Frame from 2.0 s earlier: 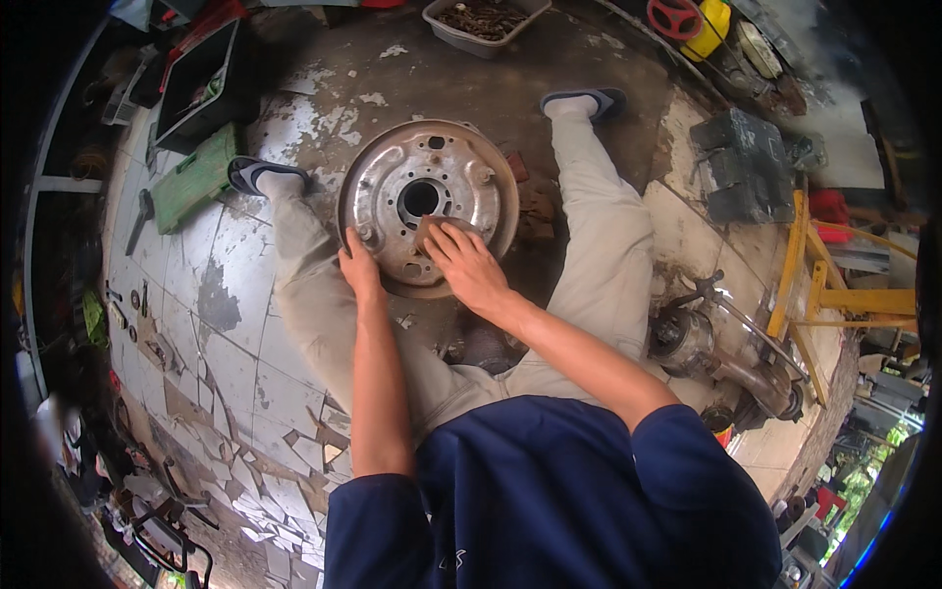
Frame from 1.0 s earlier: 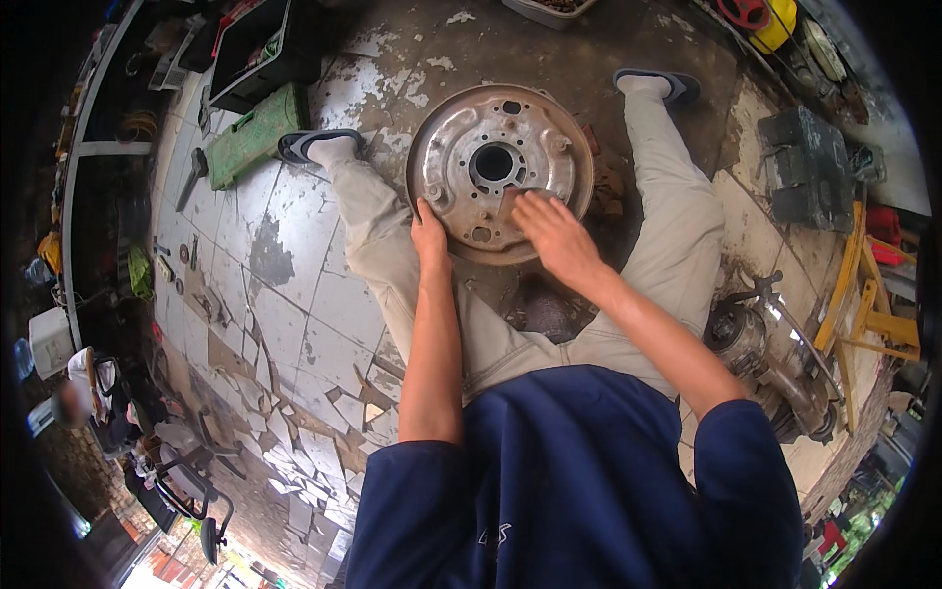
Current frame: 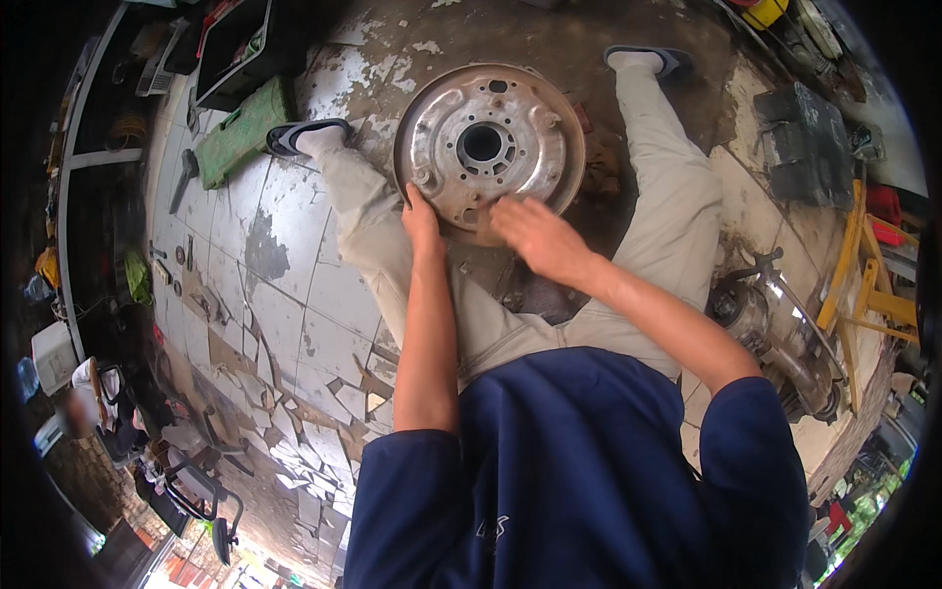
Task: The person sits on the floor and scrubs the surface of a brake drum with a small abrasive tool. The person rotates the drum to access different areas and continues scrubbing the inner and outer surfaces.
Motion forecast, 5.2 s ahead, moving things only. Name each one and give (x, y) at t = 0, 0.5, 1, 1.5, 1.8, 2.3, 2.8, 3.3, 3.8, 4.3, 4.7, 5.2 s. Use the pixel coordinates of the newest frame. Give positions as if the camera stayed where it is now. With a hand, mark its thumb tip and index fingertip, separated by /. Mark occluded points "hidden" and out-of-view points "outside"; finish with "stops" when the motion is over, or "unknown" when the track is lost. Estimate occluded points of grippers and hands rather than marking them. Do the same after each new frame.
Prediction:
round metal brake drum plate: (487, 150) (487, 149) (484, 151) (483, 152) (481, 152) (486, 141) (486, 141) (485, 156) (469, 158) (517, 110) (505, 70) (474, 84)
piece of brown sandpaper: (496, 218) (506, 183) (498, 188) (495, 199) (500, 195) (510, 186) (576, 156) (509, 177) (534, 85) outside outside outside
left hand: (409, 180)/(418, 194) (408, 181)/(417, 193) (406, 182)/(420, 190) (405, 183)/(416, 193) (407, 189)/(419, 193) (489, 212)/(483, 190) (569, 259)/(570, 205) (387, 162)/(376, 165) (386, 146)/(389, 166) (406, 67)/(394, 86) (388, 31)/(369, 43) (390, 50)/(370, 64)
right hand: (520, 239)/(497, 219) (510, 233)/(499, 199) (510, 237)/(500, 198) (508, 248)/(490, 216) (513, 239)/(495, 216) (525, 190)/(511, 173) (597, 158)/(587, 144) (532, 178)/(512, 168) (561, 98)/(540, 81) (640, 9)/outside outside (619, 2)/outside

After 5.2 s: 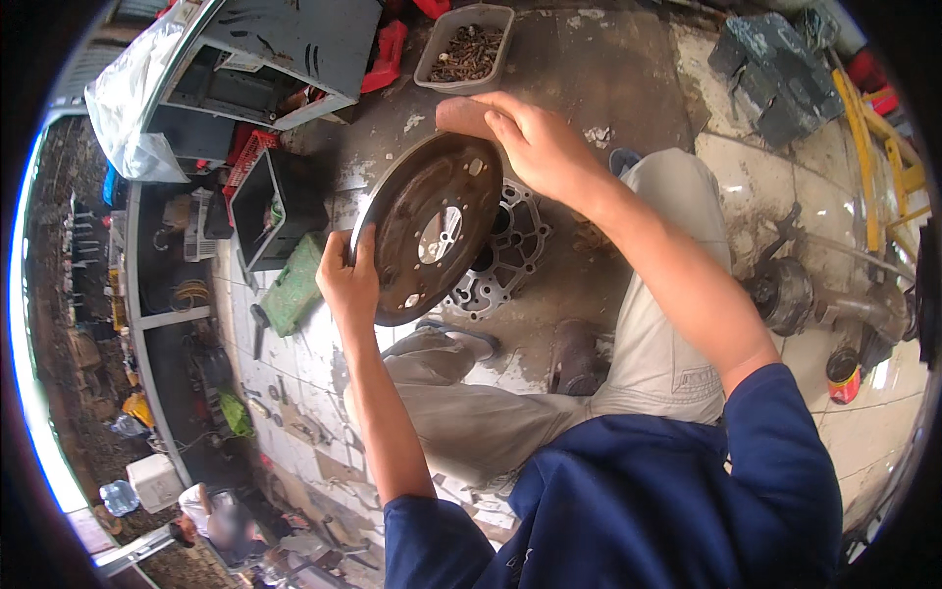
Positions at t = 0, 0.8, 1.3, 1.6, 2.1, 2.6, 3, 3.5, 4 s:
round metal brake drum plate: (433, 231) (421, 254) stops
piece of brown sandpaper: (462, 116) (386, 164) (384, 174) (382, 173) (388, 169) (397, 164) (392, 161) (388, 166) (399, 159)
left hand: (365, 230)/(358, 243) (378, 265)/(380, 267) (383, 269)/(387, 249) (373, 274)/(378, 239) (372, 275)/(390, 249) (345, 269)/(391, 246) (339, 270)/(384, 242) (372, 274)/(386, 243) (389, 280)/(388, 247)
right hand: (489, 115)/(478, 99) (423, 193)/(400, 165) (407, 194)/(394, 176) (403, 192)/(390, 176) (409, 186)/(402, 172) (410, 169)/(411, 161) (411, 175)/(407, 156) (407, 186)/(408, 163) (407, 191)/(409, 161)

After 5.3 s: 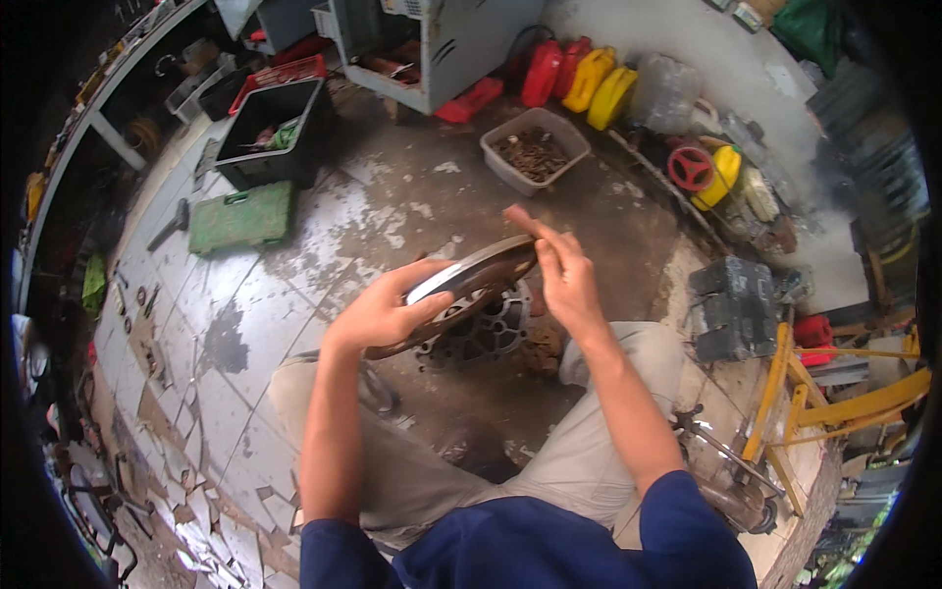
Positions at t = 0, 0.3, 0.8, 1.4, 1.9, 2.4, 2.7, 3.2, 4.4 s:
left hand: (449, 298)/(452, 269) (443, 294)/(443, 267) (422, 288)/(421, 264) (419, 299)/(410, 268) (417, 289)/(419, 271) (417, 288)/(424, 263) (417, 289)/(417, 264) (413, 280)/(417, 263) (407, 319)/(404, 249)
right hand: (539, 242)/(533, 226) (543, 237)/(539, 224) (531, 246)/(527, 216) (530, 222)/(512, 221) (533, 235)/(516, 220) (528, 235)/(511, 219) (544, 230)/(510, 220) (558, 232)/(509, 225) (531, 246)/(502, 231)

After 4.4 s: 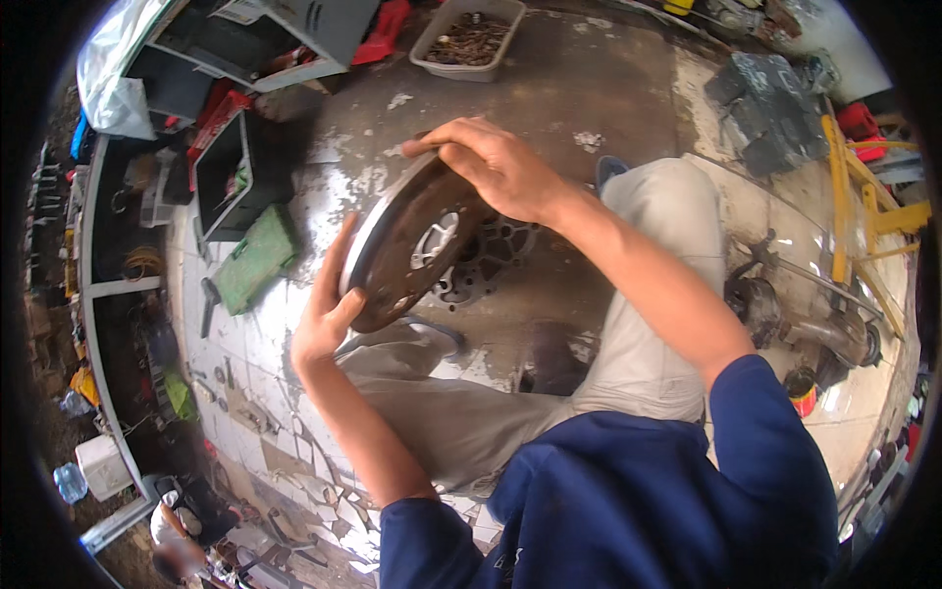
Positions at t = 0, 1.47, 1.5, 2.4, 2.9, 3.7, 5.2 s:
round metal brake drum plate: (421, 239) (422, 245) (423, 247) (413, 245) (393, 282) (427, 232) (415, 256)
piece of brown sandpaper: (415, 146) (439, 146) (444, 147) (402, 157) (361, 208) (459, 154) (406, 225)
left hand: (360, 297)/(350, 222) (349, 298)/(354, 234) (357, 298)/(358, 233) (394, 267)/(394, 222) (411, 252)/(416, 204) (424, 261)/(405, 189) (423, 266)/(430, 215)
right hand: (436, 155)/(420, 150) (450, 143)/(434, 153) (451, 135)/(441, 151) (425, 255)/(415, 171) (394, 284)/(384, 208) (472, 115)/(466, 145) (380, 211)/(422, 212)

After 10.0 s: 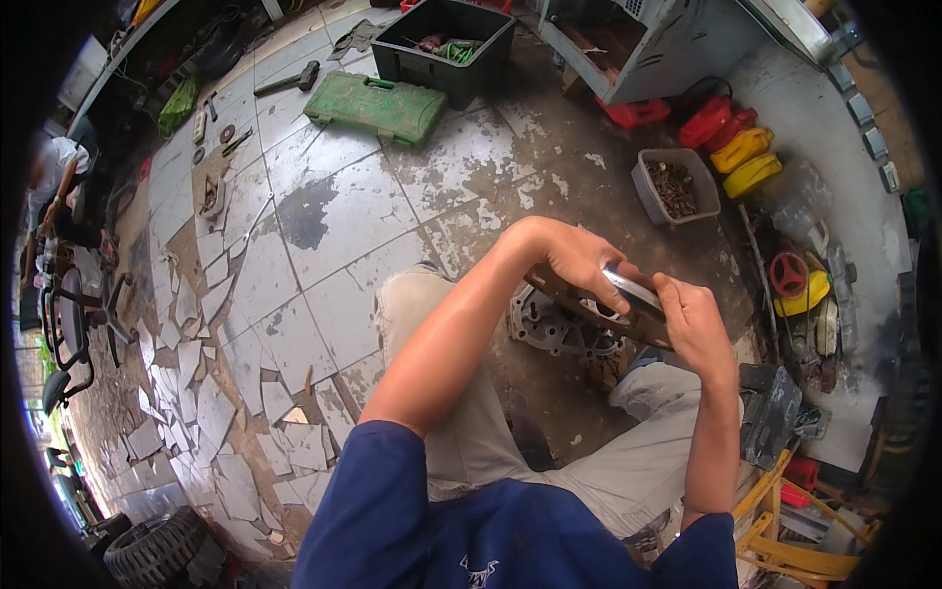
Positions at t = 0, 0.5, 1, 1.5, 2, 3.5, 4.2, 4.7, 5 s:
round metal brake drum plate: (601, 300) (604, 300) (609, 303) (621, 305) (612, 296) (582, 279) (624, 292) (622, 295) (625, 301)
piece of brown sandpaper: (634, 274) (638, 274) (643, 279) (646, 280) (636, 268) (668, 255) (666, 259) (648, 303) (656, 296)
left hand: (623, 318)/(621, 288) (622, 314)/(614, 281) (620, 316)/(613, 284) (610, 319)/(606, 287) (603, 305)/(586, 273) (549, 265)/(548, 238) (624, 257)/(601, 219) (608, 269)/(616, 245) (619, 283)/(621, 267)
right hand: (659, 277)/(652, 285) (664, 282)/(662, 289) (674, 276)/(662, 285) (681, 272)/(654, 287) (672, 268)/(651, 282) (692, 262)/(670, 266) (686, 261)/(662, 257) (678, 290)/(648, 294) (664, 306)/(655, 278)

